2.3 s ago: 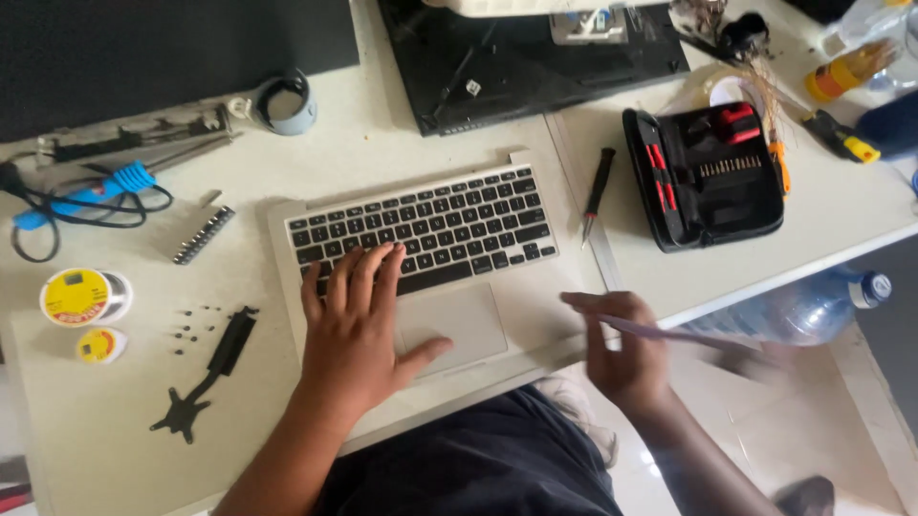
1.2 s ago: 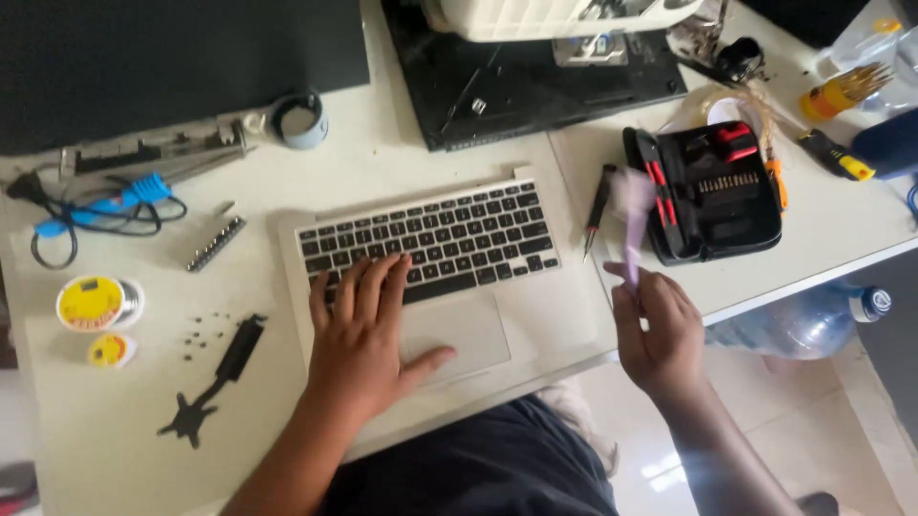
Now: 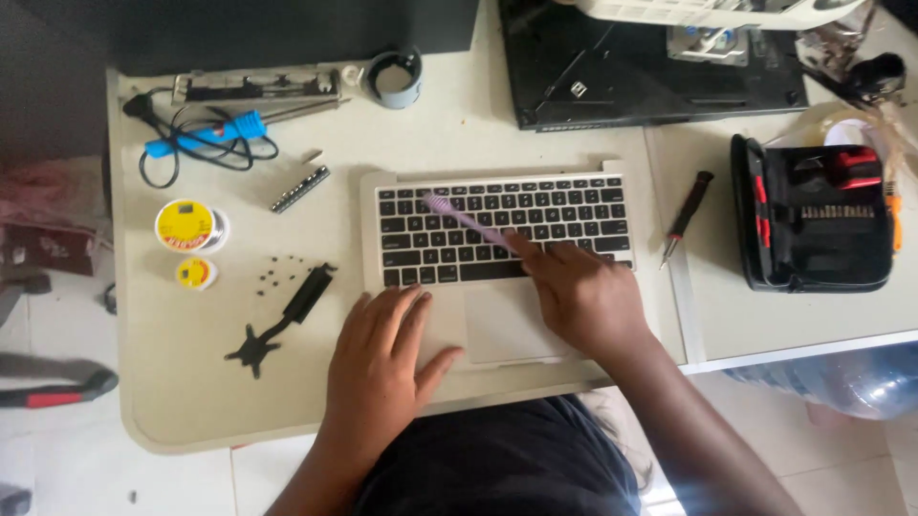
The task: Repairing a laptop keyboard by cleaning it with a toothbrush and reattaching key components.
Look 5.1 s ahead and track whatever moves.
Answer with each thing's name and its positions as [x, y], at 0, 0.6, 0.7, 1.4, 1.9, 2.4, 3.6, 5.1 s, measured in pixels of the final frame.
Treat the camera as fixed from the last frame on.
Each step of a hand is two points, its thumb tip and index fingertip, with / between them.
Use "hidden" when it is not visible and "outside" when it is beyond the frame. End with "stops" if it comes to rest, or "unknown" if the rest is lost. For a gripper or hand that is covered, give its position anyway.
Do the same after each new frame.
purple toothbrush: [495, 236] [458, 216] [447, 253] [460, 172] [473, 182] [553, 265] [649, 260] [616, 272]
left hand: [461, 345]/[427, 295] [446, 353]/[420, 318] [453, 362]/[420, 319] [460, 371]/[419, 320] [467, 372]/[422, 321] [473, 374]/[427, 314] [463, 243]/[465, 241] [480, 272]/[462, 216]
right hand: [541, 268]/[506, 241] [507, 226]/[466, 213] [498, 243]/[457, 230] [515, 198]/[467, 171] [514, 217]/[475, 185] [620, 282]/[599, 279] [676, 307]/[668, 275] [667, 329]/[657, 286]

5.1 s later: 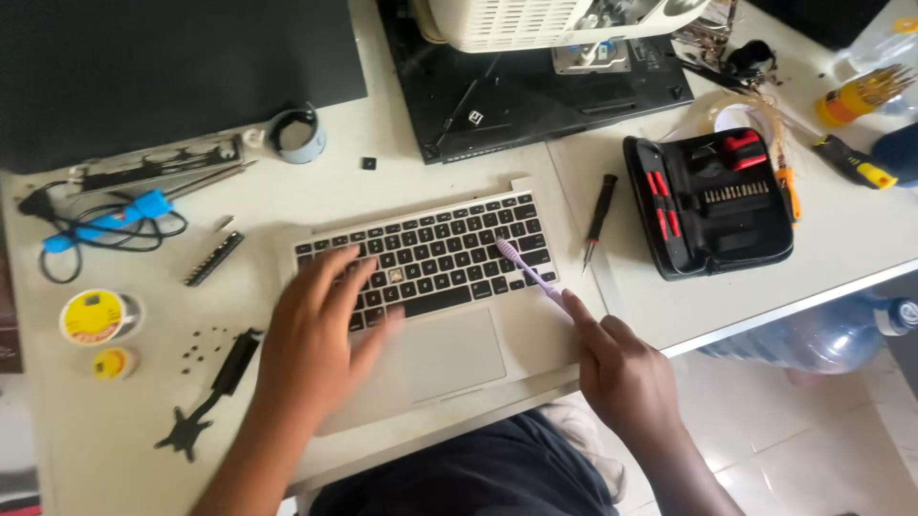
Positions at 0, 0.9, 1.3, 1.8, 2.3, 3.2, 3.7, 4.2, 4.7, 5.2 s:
purple toothbrush: [542, 284] [555, 316] [589, 315] [489, 271] [462, 246] [594, 223] [569, 239] [548, 233] stops
small black keycap: [369, 163] [369, 163] [369, 163] [369, 163] [369, 163] hidden hidden [394, 312] [400, 307] [383, 264]
left hand: [396, 311]/[371, 259] [410, 379]/[353, 285] [408, 378]/[352, 282] [410, 379]/[352, 285] [411, 378]/[351, 286] [350, 159]/[363, 164] [367, 176]/[384, 171] [387, 317]/[368, 289] [382, 312]/[384, 300] [380, 277]/[374, 256]
right hand: [600, 331]/[581, 291] [599, 377]/[576, 334] [618, 377]/[595, 338] [546, 312]/[513, 269] [510, 288]/[480, 253] [621, 279]/[617, 243] [571, 280]/[581, 239] [412, 312]/[403, 287] [423, 298]/[426, 296] [404, 273]/[394, 266]

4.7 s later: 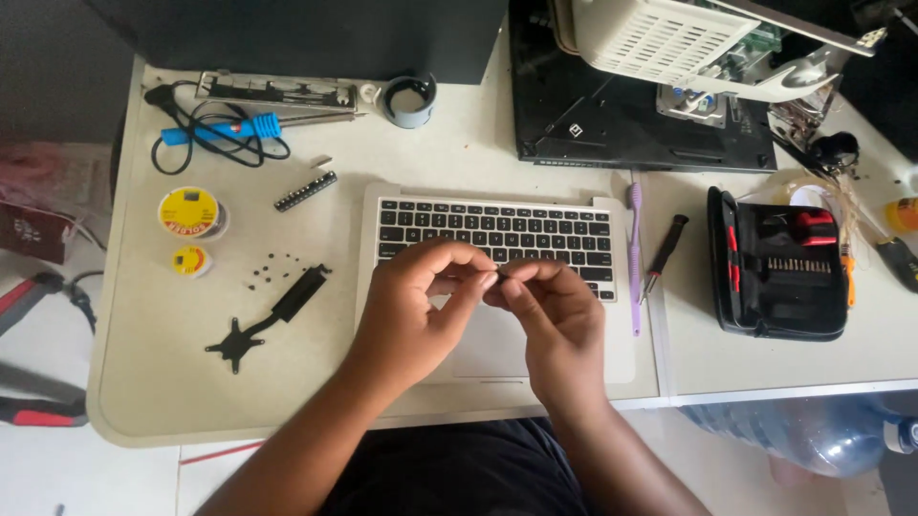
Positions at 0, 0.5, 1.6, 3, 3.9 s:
small black keycap: [499, 277] [474, 236] [469, 245] [471, 253] hidden
left hand: [485, 276]/[492, 265] [467, 248]/[466, 227] [449, 250]/[456, 253] [456, 267]/[463, 258] [447, 304]/[454, 275]
right hand: [512, 277]/[515, 275] [490, 251]/[484, 241] [484, 247]/[480, 240] [498, 272]/[486, 258] [589, 278]/[587, 275]

